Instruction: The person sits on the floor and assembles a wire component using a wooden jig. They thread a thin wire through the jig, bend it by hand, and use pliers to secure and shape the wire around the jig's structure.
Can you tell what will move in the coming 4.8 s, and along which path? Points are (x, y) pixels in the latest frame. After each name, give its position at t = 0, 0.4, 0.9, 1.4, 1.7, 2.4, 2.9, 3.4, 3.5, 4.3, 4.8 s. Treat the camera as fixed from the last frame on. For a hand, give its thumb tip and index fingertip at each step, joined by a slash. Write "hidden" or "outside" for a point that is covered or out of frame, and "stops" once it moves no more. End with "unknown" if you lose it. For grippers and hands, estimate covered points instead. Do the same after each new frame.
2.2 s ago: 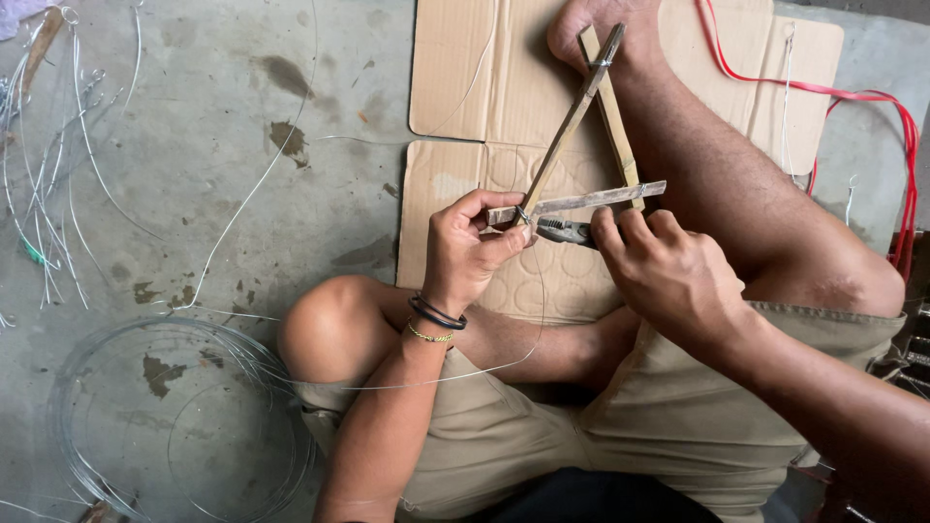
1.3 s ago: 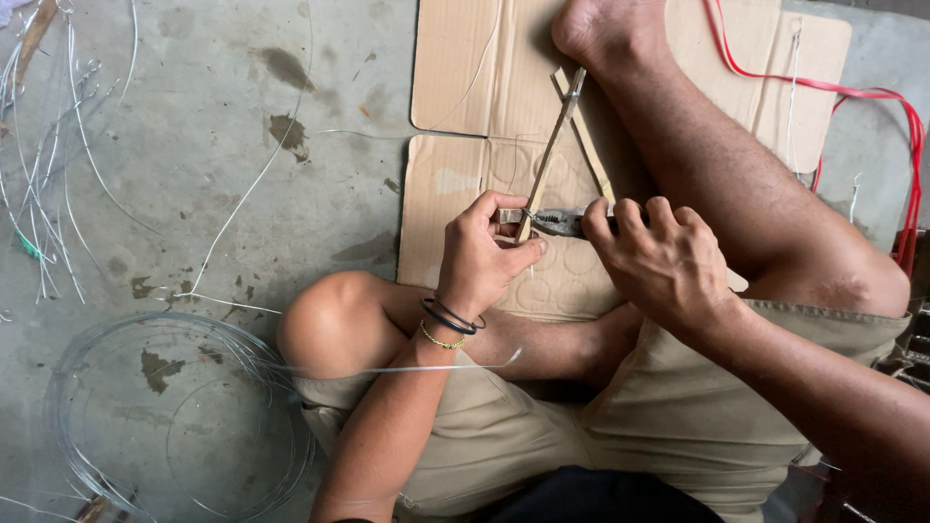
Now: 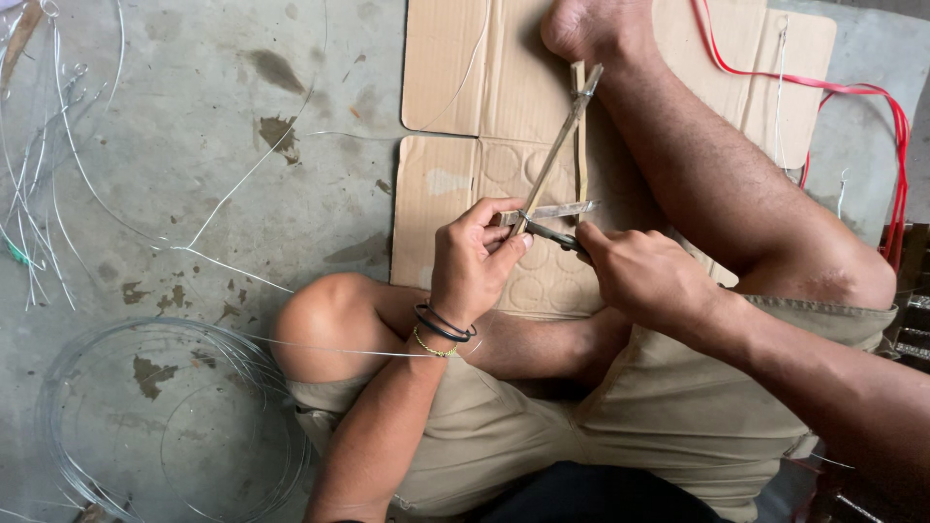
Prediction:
triangular wooden stick frame: (562, 171) (571, 163) (598, 164) (601, 138) (577, 134) (575, 139) (596, 155) (635, 173) (632, 160) (596, 155) (615, 183)
metal pliers: (573, 245) (570, 248) (583, 264) (563, 277) (589, 246) (582, 231) (582, 260) (565, 302) (568, 306) (580, 255) (590, 292)
long thin silver wire: (389, 353) (389, 364) (395, 367) (398, 368) (399, 367) (400, 367) (403, 374) (402, 378) (402, 377) (393, 372) (404, 377)
left hand: (526, 236)/(521, 205) (524, 234)/(523, 204) (533, 241)/(533, 207) (521, 237)/(518, 207) (523, 234)/(515, 198) (532, 240)/(524, 198) (535, 251)/(532, 212) (525, 260)/(524, 227) (523, 253)/(522, 220) (534, 252)/(532, 212) (535, 266)/(538, 231)
right hand: (599, 258)/(593, 239) (580, 267)/(589, 255) (575, 287)/(584, 303) (566, 288)/(544, 312) (598, 274)/(592, 262) (619, 239)/(611, 215) (579, 284)/(589, 282) (581, 315)/(559, 343) (575, 317)/(543, 341) (607, 271)/(606, 258) (581, 305)/(586, 333)

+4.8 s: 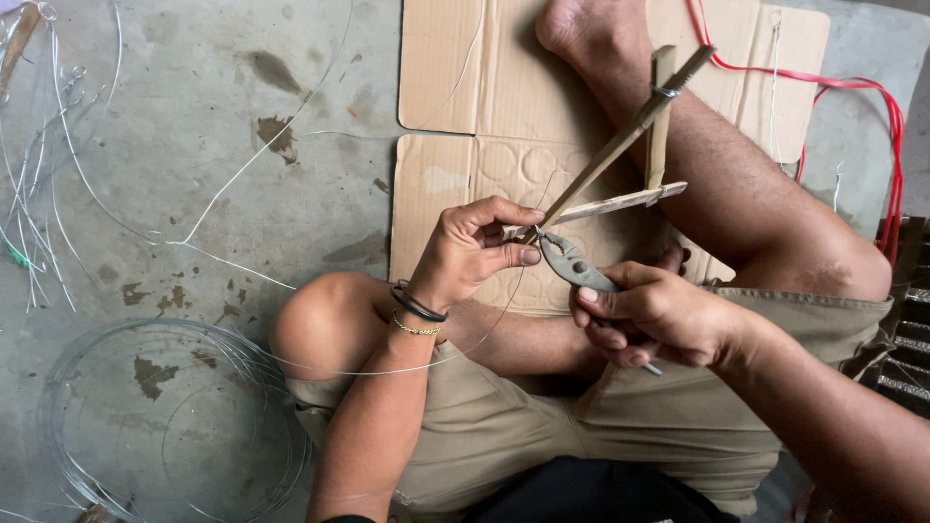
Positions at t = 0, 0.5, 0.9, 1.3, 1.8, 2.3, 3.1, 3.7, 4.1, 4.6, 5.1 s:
triangular wooden stick frame: (618, 171) (571, 157) (560, 155) (528, 171) (531, 172) (527, 170) (520, 168) (513, 165) (517, 163) (522, 155) (519, 152)
metal pliers: (593, 282) (563, 231) (533, 226) (513, 230) (502, 234) (507, 228) (528, 232) (587, 227) (551, 228) (524, 229) (544, 238)
long thin silver wire: (407, 368) (432, 333) (429, 335) (409, 332) (406, 335) (405, 337) (401, 325) (392, 325) (387, 323) (383, 311) (377, 308)
left hand: (537, 256)/(540, 220) (507, 213)/(509, 193) (505, 215)/(504, 197) (504, 221)/(485, 204) (509, 228)/(488, 201) (502, 223)/(482, 203) (485, 219)/(478, 204) (454, 203)/(469, 204) (459, 208)/(452, 191) (467, 215)/(456, 193) (463, 215)/(445, 198)
right hand: (583, 295)/(588, 322) (555, 258)/(567, 212) (525, 260)/(532, 209) (503, 261)/(506, 218) (506, 262)/(509, 222) (499, 264)/(504, 218) (528, 268)/(497, 218) (528, 254)/(550, 196) (520, 271)/(534, 213) (510, 270)/(521, 222) (511, 267)/(525, 220)

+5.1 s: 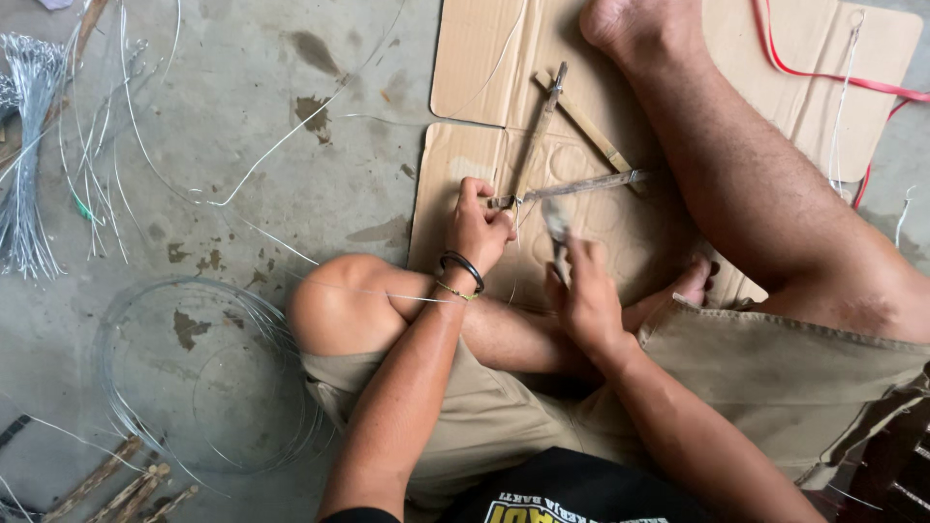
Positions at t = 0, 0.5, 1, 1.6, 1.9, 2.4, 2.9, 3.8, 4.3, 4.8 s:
triangular wooden stick frame: (567, 157) (561, 152) (555, 152) (555, 152) (555, 152) (594, 182) (696, 266) stops
metal pliers: (559, 240) (587, 245) hidden hidden hidden (766, 401) stops
long thin silver wire: (414, 298) (431, 304) (418, 264) (286, 222) (218, 232) (258, 359) (265, 333) outside hidden (160, 148)
left hand: (505, 216)/(489, 198) (516, 222)/(482, 201) (504, 224)/(496, 204) (114, 253)/(117, 219) outside outside/(28, 112) (263, 453)/(323, 365) outside/(158, 276) unknown
right hand: (546, 271)/(564, 225) (574, 269)/(585, 223) (540, 214)/(517, 172) (549, 219)/(518, 178) (548, 221)/(515, 179) (535, 225)/(522, 204) (741, 108)/(799, 36) (515, 275)/(500, 229) (728, 142)/(720, 82) (825, 131)/(824, 114)

